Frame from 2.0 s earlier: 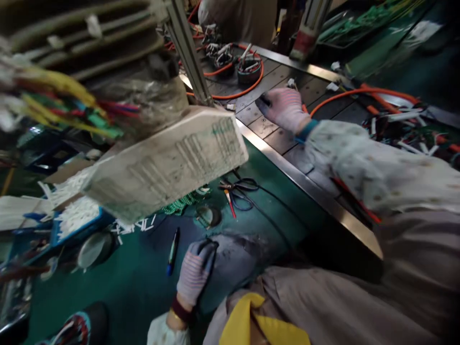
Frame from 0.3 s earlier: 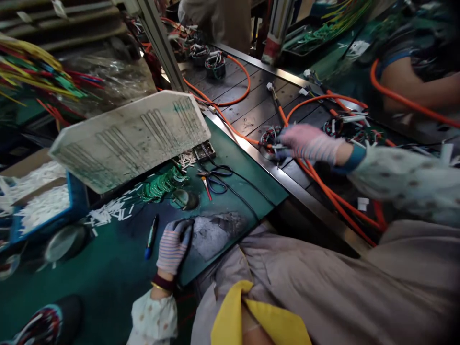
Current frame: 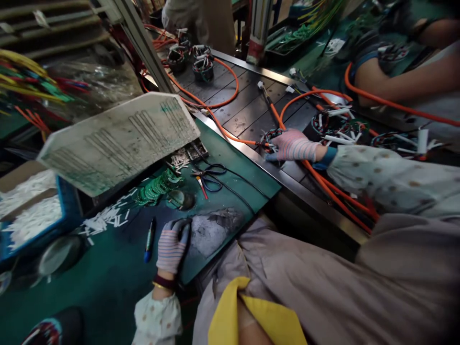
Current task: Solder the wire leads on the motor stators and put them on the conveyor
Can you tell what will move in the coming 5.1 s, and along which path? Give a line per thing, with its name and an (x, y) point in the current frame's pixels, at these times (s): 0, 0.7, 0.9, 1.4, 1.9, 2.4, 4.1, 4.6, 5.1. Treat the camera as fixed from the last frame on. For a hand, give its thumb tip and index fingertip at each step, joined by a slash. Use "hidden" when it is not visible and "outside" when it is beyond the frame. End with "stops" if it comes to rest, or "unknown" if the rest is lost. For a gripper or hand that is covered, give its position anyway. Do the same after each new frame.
motor stator with orange cable: (270, 145) (229, 207) (210, 235) (212, 236) (197, 247) (197, 244) (195, 237) (194, 238) (200, 233)
black soldering iron: hidden hidden (184, 166) (184, 166) (184, 166) (184, 166) (197, 156) (197, 220) (209, 225)
left hand: (185, 226)/(189, 223) (171, 239)/(174, 234) (171, 248)/(175, 242) (208, 237)/(211, 221) (178, 217)/(185, 215) (172, 213)/(174, 208) (194, 219)/(195, 216) (191, 214)/(188, 218) (191, 207)/(183, 209)

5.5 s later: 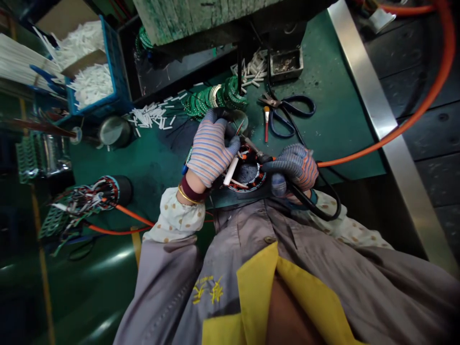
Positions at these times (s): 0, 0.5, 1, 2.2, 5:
black soldering iron: (277, 170) (264, 144) (279, 159) hidden hidden
left hand: (233, 140)/(228, 137) (231, 138)/(225, 137) (232, 136)/(228, 136) (231, 132)/(226, 135) (231, 131)/(227, 132)
right hand: (270, 180)/(257, 171) (247, 144)/(242, 133) (254, 156)/(247, 152) unknown

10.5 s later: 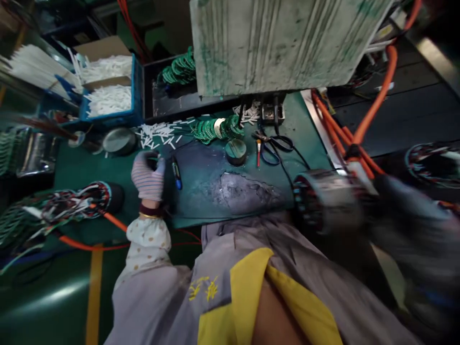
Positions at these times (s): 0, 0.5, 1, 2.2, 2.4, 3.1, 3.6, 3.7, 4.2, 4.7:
left hand: (161, 159)/(157, 156) (191, 128)/(193, 126) (171, 128)/(179, 119) (265, 185)/(249, 183) (258, 193)/(242, 181) (267, 176)/(249, 188) (264, 192)/(250, 190) (269, 190)/(250, 191) (264, 190)/(250, 188) (272, 190)/(253, 189)

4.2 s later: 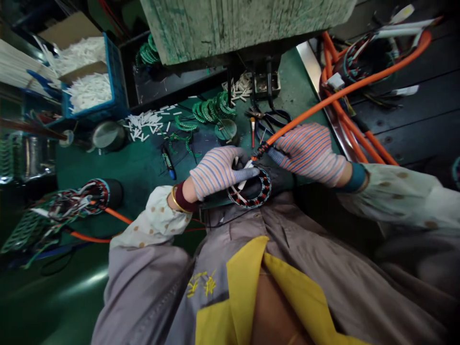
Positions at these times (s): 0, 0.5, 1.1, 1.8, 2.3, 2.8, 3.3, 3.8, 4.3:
motor stator with orange cable: (249, 186) (249, 183) (249, 183) (240, 178) (241, 177) (243, 178) (246, 178) (249, 177) (244, 180)
left hand: (259, 172)/(244, 171) (266, 171)/(248, 172) (249, 154)/(245, 155) (228, 127)/(224, 129) (233, 129)/(226, 136) (238, 131)/(229, 141) (244, 131)/(231, 143) (245, 130)/(233, 142) (261, 151)/(247, 158)
right hand: (275, 151)/(283, 153) (283, 144)/(276, 144) (262, 168)/(241, 167) (224, 144)/(233, 152) (224, 146)/(235, 157) (231, 145)/(239, 160) (237, 146)/(242, 161) (237, 147)/(243, 163) (246, 168)/(244, 163)

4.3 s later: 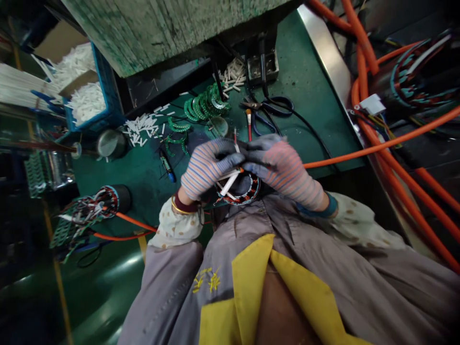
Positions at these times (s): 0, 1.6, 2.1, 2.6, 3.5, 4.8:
motor stator with orange cable: (239, 183) (226, 172) (226, 173) (223, 174) (228, 175) (227, 173)
black soldering iron: (263, 63) (263, 63) (267, 104) (271, 140) (268, 163) (290, 159)
left hand: (253, 154)/(242, 159) (216, 127)/(216, 125) (221, 146)/(221, 147) (232, 142)/(225, 150) (228, 142)/(221, 141) (222, 144)/(218, 141)

